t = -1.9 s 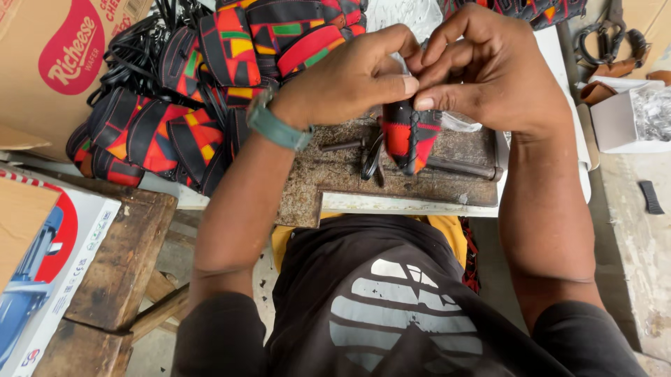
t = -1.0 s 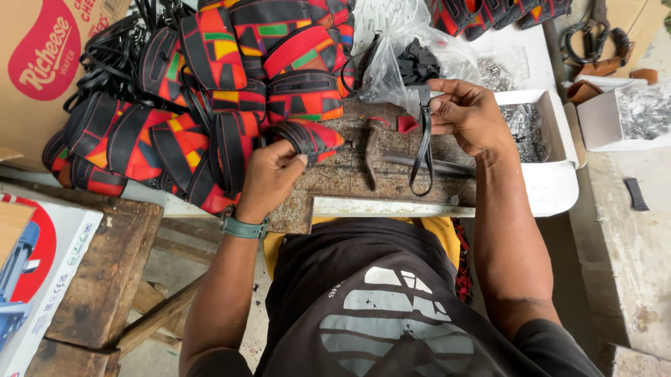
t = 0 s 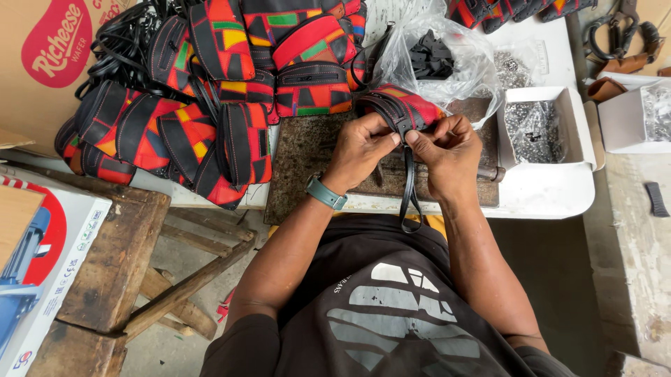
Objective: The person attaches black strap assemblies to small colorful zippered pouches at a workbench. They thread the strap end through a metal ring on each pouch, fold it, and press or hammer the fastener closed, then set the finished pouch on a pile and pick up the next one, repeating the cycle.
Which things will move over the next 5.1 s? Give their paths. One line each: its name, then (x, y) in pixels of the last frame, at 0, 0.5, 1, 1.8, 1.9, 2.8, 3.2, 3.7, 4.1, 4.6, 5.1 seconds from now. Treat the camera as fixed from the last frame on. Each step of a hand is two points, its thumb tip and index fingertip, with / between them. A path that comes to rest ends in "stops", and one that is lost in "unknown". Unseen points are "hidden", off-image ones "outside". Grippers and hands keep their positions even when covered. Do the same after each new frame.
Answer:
colorful zippered pouch: (401, 109) (404, 115) (423, 105) (420, 90) (421, 89) (413, 83) (411, 77) (393, 109) (419, 132) (419, 130) (422, 127)
black wrist strap with metal ring: (409, 183) (401, 184) (408, 178) (406, 165) (408, 159) (430, 175) (425, 166) (418, 192) (416, 212) (382, 195) (421, 54)
left hand: (398, 138)/(402, 129) (398, 138)/(402, 131) (410, 107)/(416, 103) (405, 89)/(409, 90) (402, 92)/(408, 92) (428, 124)/(423, 125) (431, 131)/(428, 126) (427, 158)/(428, 153) (419, 131)/(415, 147) (413, 123)/(410, 128) (393, 94)/(405, 98)
right hand: (414, 134)/(437, 135) (445, 140)/(453, 133) (527, 125)/(531, 128) (524, 125)/(534, 129) (527, 125)/(536, 125) (435, 135)/(477, 115) (437, 140)/(476, 115) (429, 162)/(435, 126) (429, 150)/(444, 119) (415, 183)/(409, 162) (430, 128)/(443, 101)

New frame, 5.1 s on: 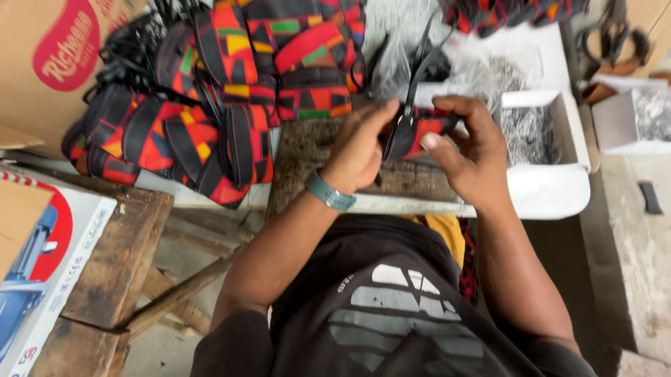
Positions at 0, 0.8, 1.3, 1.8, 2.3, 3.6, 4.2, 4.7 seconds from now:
colorful zippered pouch: (419, 133) (397, 142) (398, 150) (394, 159) (400, 158) (411, 136) stops
black wrist strap with metal ring: (418, 65) (401, 81) (394, 74) (389, 67) (406, 70) (390, 46) (395, 37) (403, 40)
left hand: (392, 103)/(404, 106) (391, 117)/(399, 122) (386, 138)/(395, 132) (376, 154)/(375, 154) (381, 153)/(377, 158) (391, 131)/(391, 132) (390, 124)/(386, 131) (394, 126)/(393, 129)
right hand: (427, 133)/(440, 108) (415, 110)/(420, 103) (403, 129)/(410, 120) (388, 156)/(399, 142) (398, 157)/(408, 143) (526, 129)/(526, 136) (532, 134)/(527, 142) (529, 134)/(532, 135)

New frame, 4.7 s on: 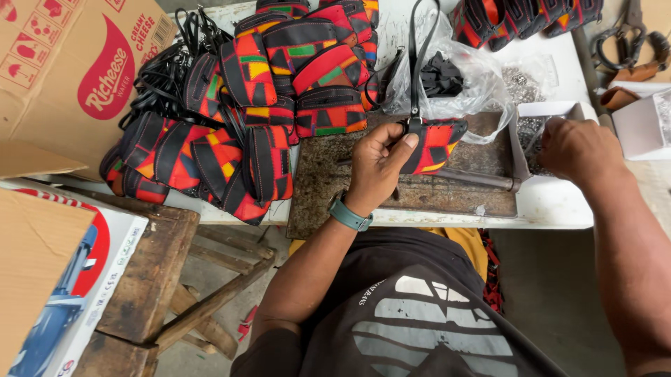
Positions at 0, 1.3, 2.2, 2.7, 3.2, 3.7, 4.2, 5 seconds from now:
colorful zippered pouch: (432, 145) (439, 145) (442, 153) (443, 167) (433, 193) (405, 217) (325, 249) (319, 247)
black wrist strap with metal ring: (418, 58) (449, 84) (447, 85) (467, 94) (429, 122) (473, 182) (389, 209) (373, 206)
metal rivet punch: (344, 161) (344, 161) (344, 161) (344, 161) (344, 161) (367, 155) (329, 115) (293, 220)
left hand: (413, 139)/(411, 141) (441, 166)/(441, 159) (446, 171)/(445, 166) (449, 185)/(444, 180) (414, 175)/(413, 178) (381, 138)/(376, 140) (342, 128)/(335, 125) (314, 222)/(309, 214)
right hand: (551, 141)/(554, 142) (459, 163)/(499, 140) (456, 174)/(467, 166) (461, 181)/(485, 151) (458, 210)/(458, 164) (425, 246)/(428, 227) (345, 263)/(341, 257) (344, 253)/(331, 246)

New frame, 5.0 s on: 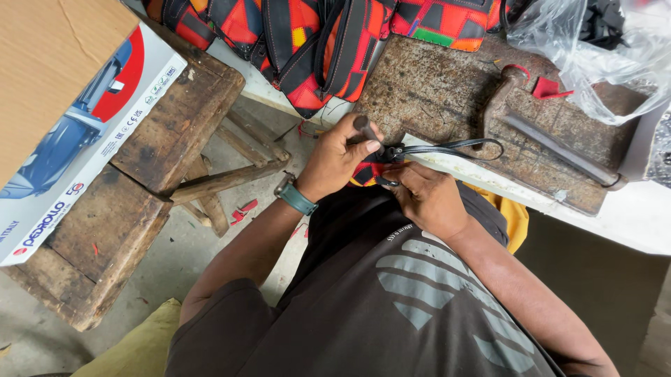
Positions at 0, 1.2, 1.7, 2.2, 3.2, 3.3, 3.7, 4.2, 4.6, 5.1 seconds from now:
colorful zippered pouch: (371, 171) (379, 170) (380, 176) (382, 179) (370, 173) (366, 169) (368, 171) (371, 174) (378, 177) (377, 180)
black wrist strap with metal ring: (451, 149) (432, 142) (440, 147) (454, 151) (407, 117) (396, 122) (356, 139) (310, 159) (313, 156) (314, 156)
hammer with metal handle: (535, 134) (465, 96) (471, 92) (572, 111) (582, 125) stops
metal rivet punch: (366, 131) (380, 140) (384, 142) (379, 145) (380, 124) (312, 108) (397, 151) (372, 132) stops
left hand: (377, 143)/(374, 131) (382, 155)/(378, 143) (382, 161)/(382, 147) (382, 161)/(382, 151) (369, 111)/(377, 110) (323, 115)/(327, 116) (391, 161)/(396, 157) (377, 136)/(379, 130) (382, 138)/(381, 131) (377, 134)/(379, 126)
right hand: (394, 187)/(386, 175) (486, 114)/(492, 97) (493, 107)/(497, 80) (566, 132)/(588, 101) (392, 198)/(385, 187) (388, 198)/(377, 186) (386, 200)/(371, 188) (379, 202)/(368, 188) (400, 148)/(401, 141) (396, 166)/(401, 142)

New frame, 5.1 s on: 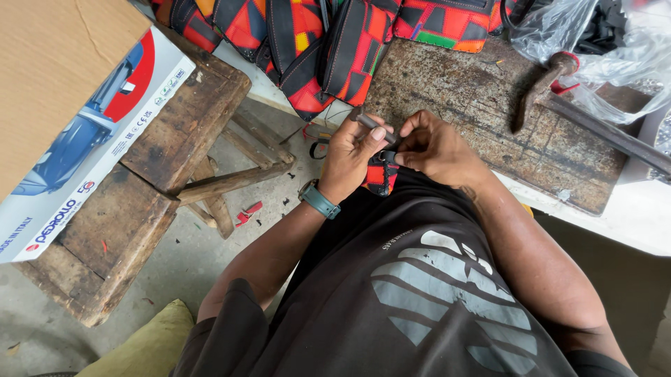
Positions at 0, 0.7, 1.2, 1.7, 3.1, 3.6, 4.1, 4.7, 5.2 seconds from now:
colorful zippered pouch: (381, 174) (366, 163) (370, 163) (369, 164) (380, 171) (383, 169) (384, 174) (384, 168) (385, 167)
black wrist strap with metal ring: (319, 150) (341, 157) (340, 151) (334, 150) (317, 161) (321, 159) hidden hidden hidden
hammer with metal handle: (580, 118) (580, 118) (580, 118) (580, 118) (580, 118) (580, 118) (582, 115) (465, 94) (454, 119)
metal rivet punch: (375, 128) (383, 183) (380, 181) (378, 182) (380, 126) (382, 128) (392, 145) (394, 139) (393, 133)
left hand: (381, 128)/(382, 121) (392, 193)/(392, 165) (390, 194)/(389, 163) (389, 193)/(388, 163) (392, 138)/(394, 122) (397, 141)/(391, 130) (396, 156)/(393, 144) (395, 153)/(389, 144) (395, 149)/(388, 141)
right hand: (399, 160)/(404, 137) (402, 147)/(413, 125) (396, 156)/(404, 134) (391, 153)/(396, 135) (404, 177)/(398, 161) (414, 179)/(411, 147) (592, 136)/(617, 122) (494, 121)/(493, 105) (519, 128)/(521, 114)

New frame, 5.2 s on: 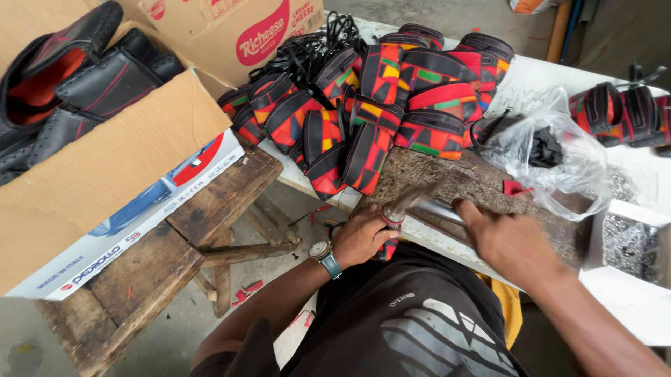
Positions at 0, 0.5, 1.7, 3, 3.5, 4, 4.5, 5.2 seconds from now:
colorful zippered pouch: (386, 245) (388, 245) (469, 175) (470, 172) (516, 186) (548, 131) (575, 85) (599, 82)
black wrist strap with metal ring: hidden hidden hidden (604, 214) (591, 149) (580, 93) (571, 46) (632, 46)
hammer with metal handle: (442, 210) (525, 211) (584, 248) stops
metal rivet punch: (393, 217) (386, 212) (406, 163) (406, 163) (406, 163) (406, 163) hidden hidden
row of colorful pouches with straps: (632, 115) (632, 115) (632, 115) (632, 115) (632, 115) (632, 115) (670, 79) outside
left hand: (395, 230)/(389, 224) (396, 224)/(390, 222) (443, 172)/(473, 177) (466, 183)/(469, 166) (488, 210)/(520, 186) (502, 213)/(543, 153) (583, 85)/(568, 39) (598, 116)/(618, 46)
right hand: (494, 220)/(495, 209) (522, 235)/(526, 205) (486, 221)/(497, 216) (524, 189)/(524, 182) (534, 198)/(546, 170) unknown

